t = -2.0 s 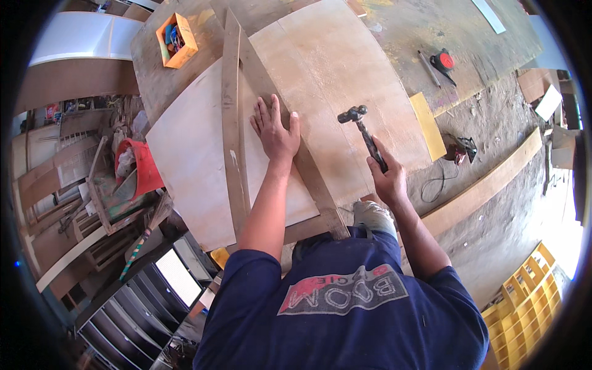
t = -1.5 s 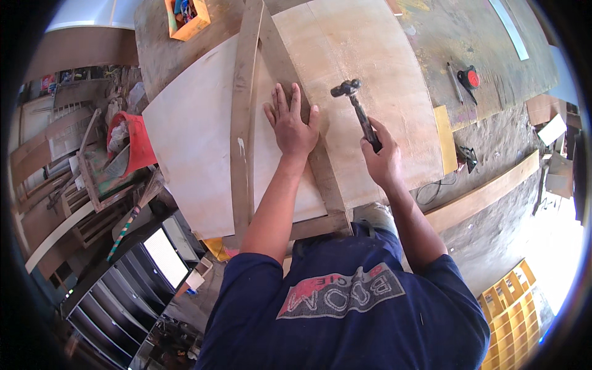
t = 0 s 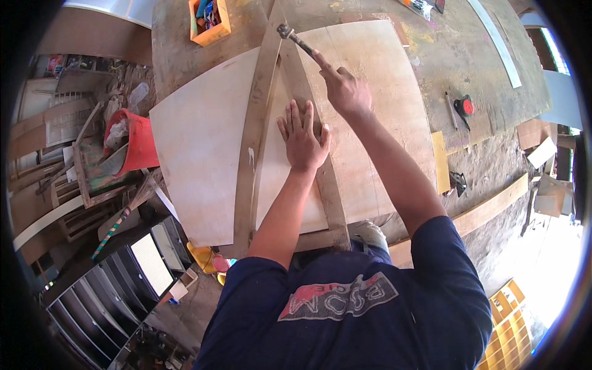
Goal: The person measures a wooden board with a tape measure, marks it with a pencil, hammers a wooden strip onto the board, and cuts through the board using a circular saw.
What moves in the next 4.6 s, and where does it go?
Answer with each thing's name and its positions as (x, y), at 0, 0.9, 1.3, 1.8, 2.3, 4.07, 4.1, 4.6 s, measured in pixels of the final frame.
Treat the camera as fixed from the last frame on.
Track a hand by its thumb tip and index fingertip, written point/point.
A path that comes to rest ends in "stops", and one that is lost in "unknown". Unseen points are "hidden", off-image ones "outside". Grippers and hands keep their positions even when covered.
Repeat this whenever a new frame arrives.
ball-peen hammer: (304, 47) (304, 52) (413, 75) (453, 103) (461, 98) stops
large plywood board: (291, 137) (291, 137) (291, 137) (291, 137) (291, 137) (312, 98) (316, 98) (321, 98)
triangular wooden guide frame: (288, 162) (288, 162) (288, 162) (288, 162) (288, 162) (302, 127) (306, 127) (316, 130)
yellow board: (441, 162) (441, 162) (441, 162) (441, 162) (441, 162) (409, 173) (410, 171) (415, 173)
left hand: (326, 126)/(309, 101) (325, 125)/(308, 100) (325, 127)/(306, 101) (329, 126)/(308, 98) (259, 178)/(246, 165) (196, 180)/(192, 196) (200, 177)/(194, 191) (249, 180)/(220, 168)
right hand: (327, 79)/(317, 54) (324, 78)/(312, 54) (417, 101)/(422, 85) (452, 142)/(458, 133) (423, 189)/(436, 180) (425, 169)/(428, 160) (428, 168)/(430, 159) (428, 175)/(424, 169)

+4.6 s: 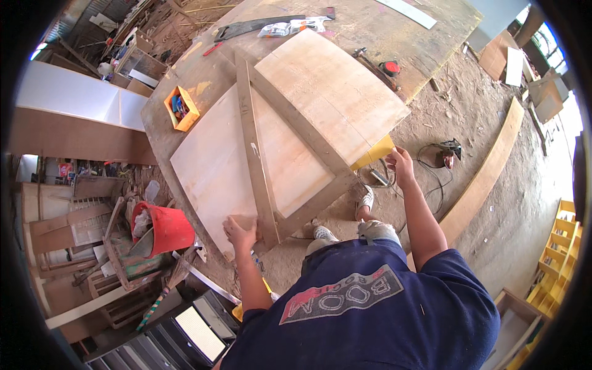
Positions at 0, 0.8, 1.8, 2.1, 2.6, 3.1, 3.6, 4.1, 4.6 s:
red circular saw: (450, 153) (450, 153) (450, 153) (450, 153) (450, 153) (443, 158) (452, 152) (457, 162) (431, 171)
large plywood board: (282, 137) (288, 121) stops
left hand: (251, 220)/(227, 219) (275, 189)/(256, 180) (317, 186)/(297, 173) (364, 146)/(357, 131) (426, 75)/(431, 61) (418, 64)/(413, 46) (418, 68)/(420, 52) (447, 110)/(446, 95) (316, 189)/(297, 179)
right hand: (393, 148)/(390, 147) (354, 177)/(358, 186) (429, 197)/(429, 201) (439, 205)/(438, 208) (446, 162)/(444, 165) (428, 166)/(427, 167) (446, 160)/(446, 158) (460, 171)/(455, 163) (447, 186)/(441, 175)

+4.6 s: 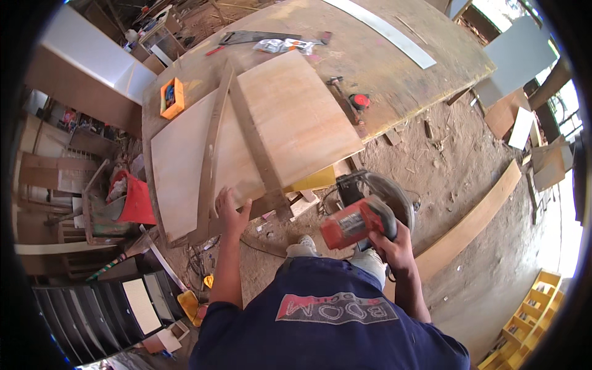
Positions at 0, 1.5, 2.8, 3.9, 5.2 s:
red circular saw: (368, 215) (298, 204) (296, 202) (292, 195) (286, 183)
left hand: (252, 201)/(237, 187) (258, 204)/(235, 189) (257, 203)/(235, 188) (257, 203)/(234, 188) (266, 212)/(241, 188)
right hand: (373, 234)/(373, 221) (294, 198)/(292, 214) (291, 198)/(292, 216) (286, 188)/(289, 207) (277, 171)/(281, 192)

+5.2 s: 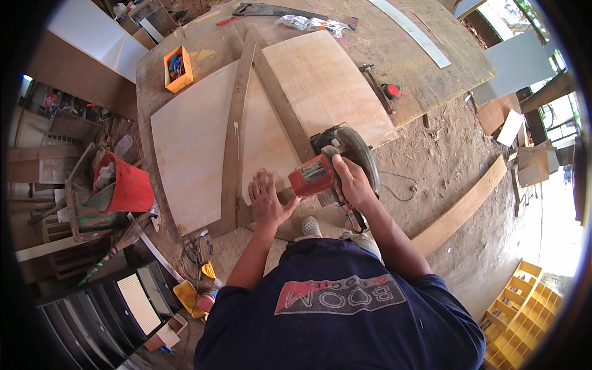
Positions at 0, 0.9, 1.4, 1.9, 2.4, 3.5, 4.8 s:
red circular saw: (334, 167) (332, 160) (330, 154) (326, 145) (320, 137) (314, 123) (301, 99)
right hand: (336, 156)/(333, 177) (320, 169)/(327, 162) (321, 166)/(324, 155) (317, 157)/(318, 146) (309, 150)/(310, 138) (304, 133)/(304, 127) (287, 103)/(290, 99)

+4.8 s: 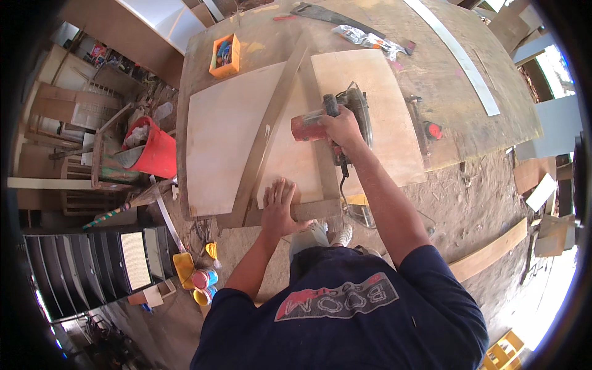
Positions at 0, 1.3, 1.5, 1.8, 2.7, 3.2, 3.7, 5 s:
red circular saw: (337, 118) (335, 103) (334, 100) (335, 96) (330, 84) (328, 80) (326, 76) (323, 65)
left hand: (309, 222)/(293, 183) (302, 223)/(288, 185) (301, 224)/(287, 185) (301, 225)/(286, 185) (302, 228)/(284, 188) (300, 228)/(284, 189) (301, 228)/(284, 190) (301, 233)/(283, 193)
right hand: (321, 120)/(326, 116) (306, 100)/(310, 93) (307, 99)/(309, 93) (306, 97)/(309, 89) (302, 83)/(304, 77) (300, 77)/(302, 72) (298, 74)/(301, 70) (294, 57)/(300, 55)

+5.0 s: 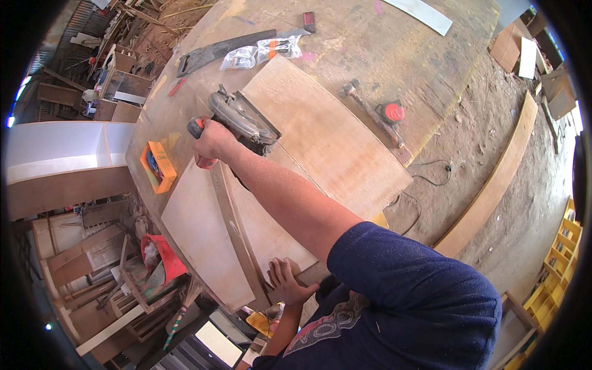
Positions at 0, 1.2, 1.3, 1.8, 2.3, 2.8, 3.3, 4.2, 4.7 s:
red circular saw: (231, 124) (223, 115) (223, 114) (220, 109) (217, 104) (220, 95) (239, 144) (482, 246) (489, 265)
narrow plywood piece: hidden hidden hidden hidden (328, 128) (328, 128) (328, 128) (328, 128) (331, 141)
left hand: (321, 280)/(284, 261) (322, 281)/(287, 261) (322, 281)/(287, 261) (323, 282)/(287, 261) (323, 280)/(289, 260) (329, 274)/(293, 253) (327, 274)/(291, 253) (327, 256)/(305, 242) (388, 183)/(384, 161)
right hand: (199, 146)/(205, 132) (193, 136)/(196, 119) (192, 134)/(196, 117) (189, 127)/(193, 110) (186, 121)/(198, 113) (196, 105)/(211, 103) (250, 173)/(249, 152) (476, 273)/(479, 257) (487, 283)/(488, 275)

